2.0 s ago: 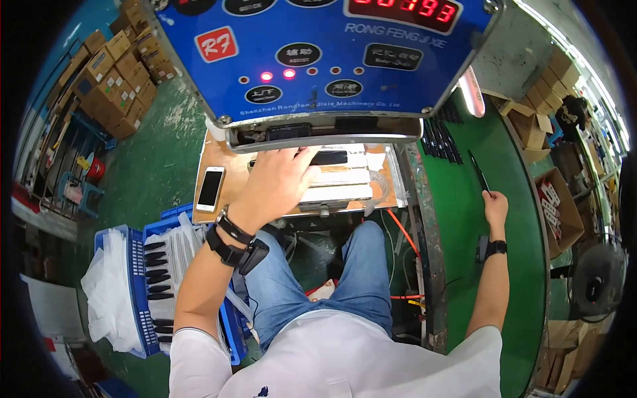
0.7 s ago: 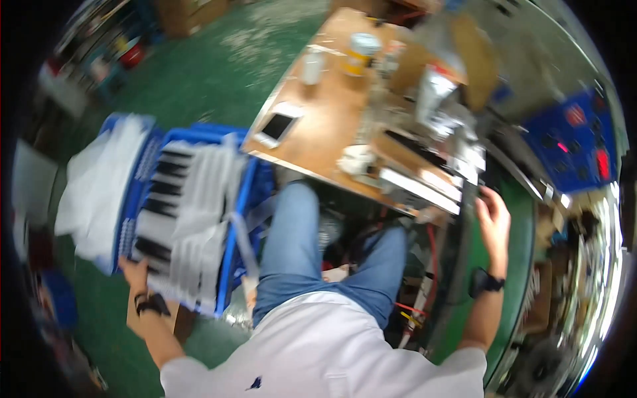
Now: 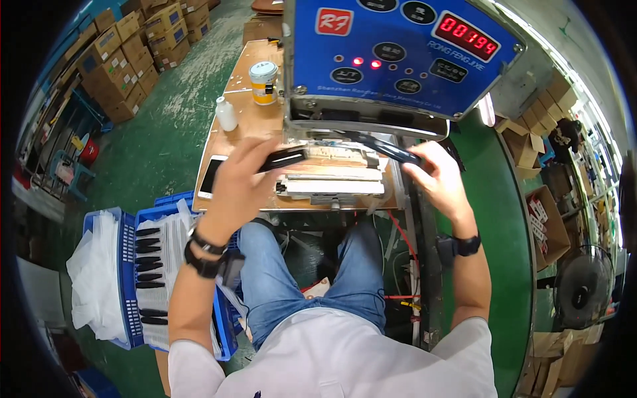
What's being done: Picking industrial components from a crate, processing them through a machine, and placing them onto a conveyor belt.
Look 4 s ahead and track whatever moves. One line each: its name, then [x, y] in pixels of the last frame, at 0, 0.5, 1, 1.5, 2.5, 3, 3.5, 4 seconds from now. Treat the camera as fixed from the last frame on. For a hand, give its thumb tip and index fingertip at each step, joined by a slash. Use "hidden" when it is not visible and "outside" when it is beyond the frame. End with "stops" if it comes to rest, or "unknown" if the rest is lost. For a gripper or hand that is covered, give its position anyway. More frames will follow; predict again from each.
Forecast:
long black plastic component: [383, 148] [477, 179] [460, 161] hidden hidden hidden hidden hidden
long black plastic component: [279, 159] [311, 154] [326, 154] [338, 154] [480, 172] [462, 158] hidden hidden
long black plastic component: [154, 320] [154, 320] [154, 320] [162, 326] [125, 285] [238, 178] [304, 160] [364, 132]
left hand: [278, 170]/[280, 142] [333, 165]/[337, 142] [215, 250]/[207, 232] [155, 323]/[149, 324] [122, 275]/[119, 270] [262, 178]/[264, 156] [342, 172]/[340, 142] [164, 263]/[155, 261]
right hand: [406, 168]/[411, 152] [479, 193]/[483, 196] [463, 170]/[465, 169] [442, 157]/[441, 150] [480, 188]/[484, 194] [468, 179]/[474, 170] [455, 219]/[468, 198] [463, 207]/[471, 190]

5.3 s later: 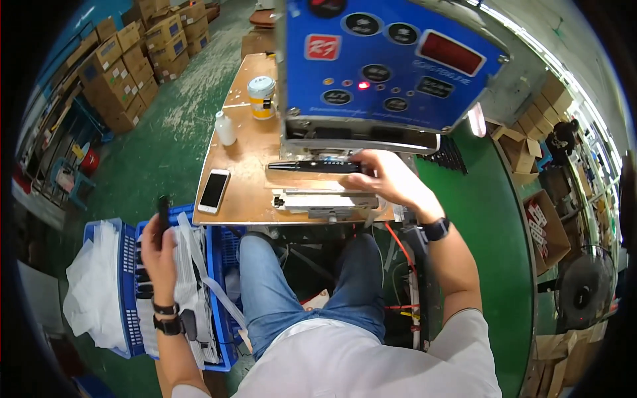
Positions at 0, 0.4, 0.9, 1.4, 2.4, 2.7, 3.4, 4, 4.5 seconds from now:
long black plastic component: [317, 166] [429, 181] [448, 189] [443, 192] [433, 184] stops
long black plastic component: [162, 221] [322, 166] [318, 165] [318, 165] [396, 166] [460, 200] [435, 178] stops
long black plastic component: [151, 294] [151, 294] [151, 294] [154, 294] [285, 162] [325, 167] [319, 165] stops
long black plastic component: [150, 286] [150, 286] [150, 286] [150, 286] [150, 286] [150, 286] [151, 291] [152, 292] [129, 275]
left hand: [166, 231]/[161, 217] [316, 179]/[324, 153] [203, 234]/[197, 222] [156, 292]/[146, 294] [271, 177]/[279, 148] [332, 177]/[343, 153] [147, 281]/[139, 284] [155, 290]/[148, 294] [131, 269]/[123, 263]
right hand: [351, 176]/[353, 160] [434, 198]/[440, 192] [444, 206]/[453, 202] [452, 214]/[457, 210] [409, 187]/[414, 172] [461, 219]/[467, 217] [462, 205]/[464, 192] [402, 189]/[399, 172] [351, 177]/[353, 157]

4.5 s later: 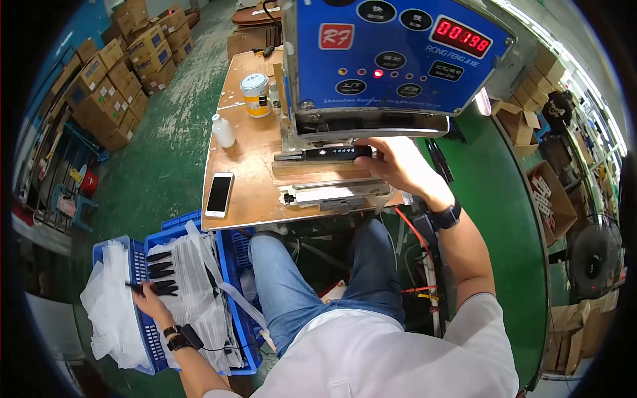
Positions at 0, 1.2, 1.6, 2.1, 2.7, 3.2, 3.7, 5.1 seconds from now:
long black plastic component: [326, 154] [448, 155] [448, 155] [448, 155] [448, 155] [448, 155] hidden hidden
long black plastic component: [145, 290] [328, 156] [328, 156] [328, 156] [396, 148] [466, 172] [456, 149] hidden
long black plastic component: [164, 290] hidden [169, 289] [152, 288] [304, 157] [335, 156] [335, 156] [431, 155]
long black plastic component: [163, 284] [163, 284] [163, 284] [163, 284] [163, 284] [163, 284] [166, 283] [311, 156]
left hand: [146, 282]/[137, 278] [168, 254]/[164, 257] [170, 285]/[156, 294] [152, 278]/[136, 283] [295, 173]/[300, 147] [318, 186]/[323, 159] [161, 271]/[151, 274] [311, 165]/[308, 150]
right hand: [361, 165]/[360, 145] [469, 179]/[474, 170] [478, 194]/[479, 186] [394, 166]/[393, 150] [415, 166]/[418, 150] [473, 187]/[478, 185] [479, 173]/[482, 163] [443, 170]/[446, 158]

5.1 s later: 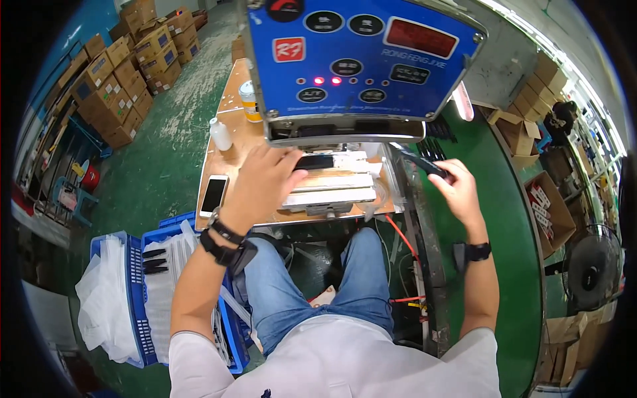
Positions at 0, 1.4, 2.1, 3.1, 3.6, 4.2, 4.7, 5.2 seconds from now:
long black plastic component: [420, 162] [447, 164] hidden hidden hidden hidden hidden hidden
long black plastic component: [301, 162] [352, 165] [336, 165] [448, 160] [454, 153] hidden hidden hidden
long black plastic component: [155, 270] [156, 278] [157, 278] [243, 181] [323, 162] [292, 166] [292, 166] [307, 162]
left hand: [296, 171]/[293, 156] [155, 274]/[144, 274] [156, 274]/[152, 274] [235, 193]/[232, 180] [319, 185]/[316, 158] [158, 253]/[153, 257] [155, 264]/[148, 267] [140, 264]/[131, 268]
right hand: [432, 178]/[435, 166] [459, 186]/[461, 173] [374, 176]/[376, 156] [454, 178]/[461, 172] [457, 206]/[471, 188] [468, 206]/[477, 194] [459, 209]/[462, 198] [360, 174]/[364, 159]

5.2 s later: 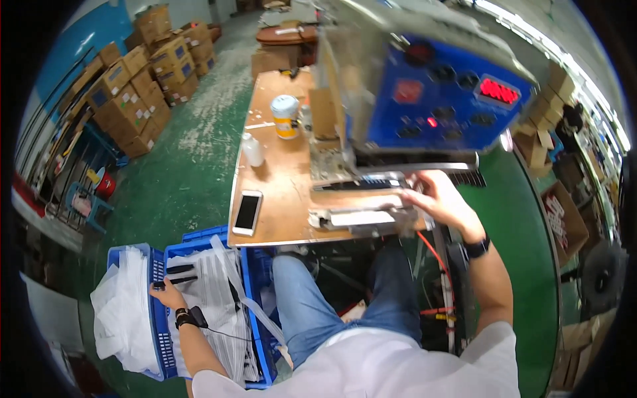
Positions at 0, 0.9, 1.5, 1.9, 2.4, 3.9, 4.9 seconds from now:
long black plastic component: [363, 184] [508, 188] hidden hidden hidden hidden hidden
long black plastic component: [171, 283] [361, 187] [464, 203] stops
long black plastic component: [180, 269] [180, 269] [180, 269] [186, 272] [174, 263] [356, 185] [356, 185]
left hand: [164, 275]/[154, 280] [382, 206]/[382, 182] [183, 273]/[179, 274] [183, 265]/[176, 275] [167, 254]/[156, 254] [235, 340]/[213, 330] [234, 322]/[229, 324]
right hand: [406, 195]/[408, 181] [507, 206]/[511, 205] [501, 187]/[502, 180] [518, 220]/[519, 217] [453, 189]/[460, 193] [477, 195]/[482, 192] [322, 306]/[306, 297]

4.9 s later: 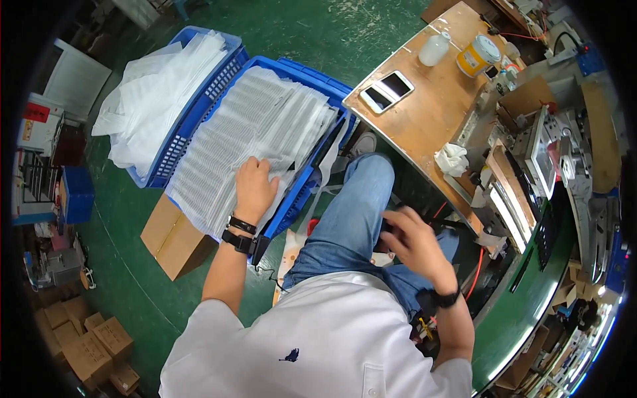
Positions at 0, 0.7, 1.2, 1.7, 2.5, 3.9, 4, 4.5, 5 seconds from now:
long black plastic component: [523, 184] [523, 184] [523, 184] [523, 184] [523, 184] [523, 184] [523, 184] [524, 186] [549, 237]
long black plastic component: hidden hidden [316, 187] hidden hidden [453, 238] [466, 240] [453, 187] [516, 175]
left hand: [275, 176]/[268, 174] [328, 209]/[326, 204] [326, 211]/[326, 208] [400, 208]/[396, 208] [340, 235]/[337, 231] [451, 261]/[459, 242] [455, 263]/[468, 239] [453, 209]/[473, 191] [510, 174]/[524, 161]
right hand: [388, 238]/[384, 218] [375, 192]/[373, 180] [428, 286]/[443, 269] [409, 290]/[439, 273] [402, 278]/[431, 260] [483, 285]/[500, 274] [495, 280]/[498, 277] [542, 230]/[536, 224] [547, 247]/[552, 241]

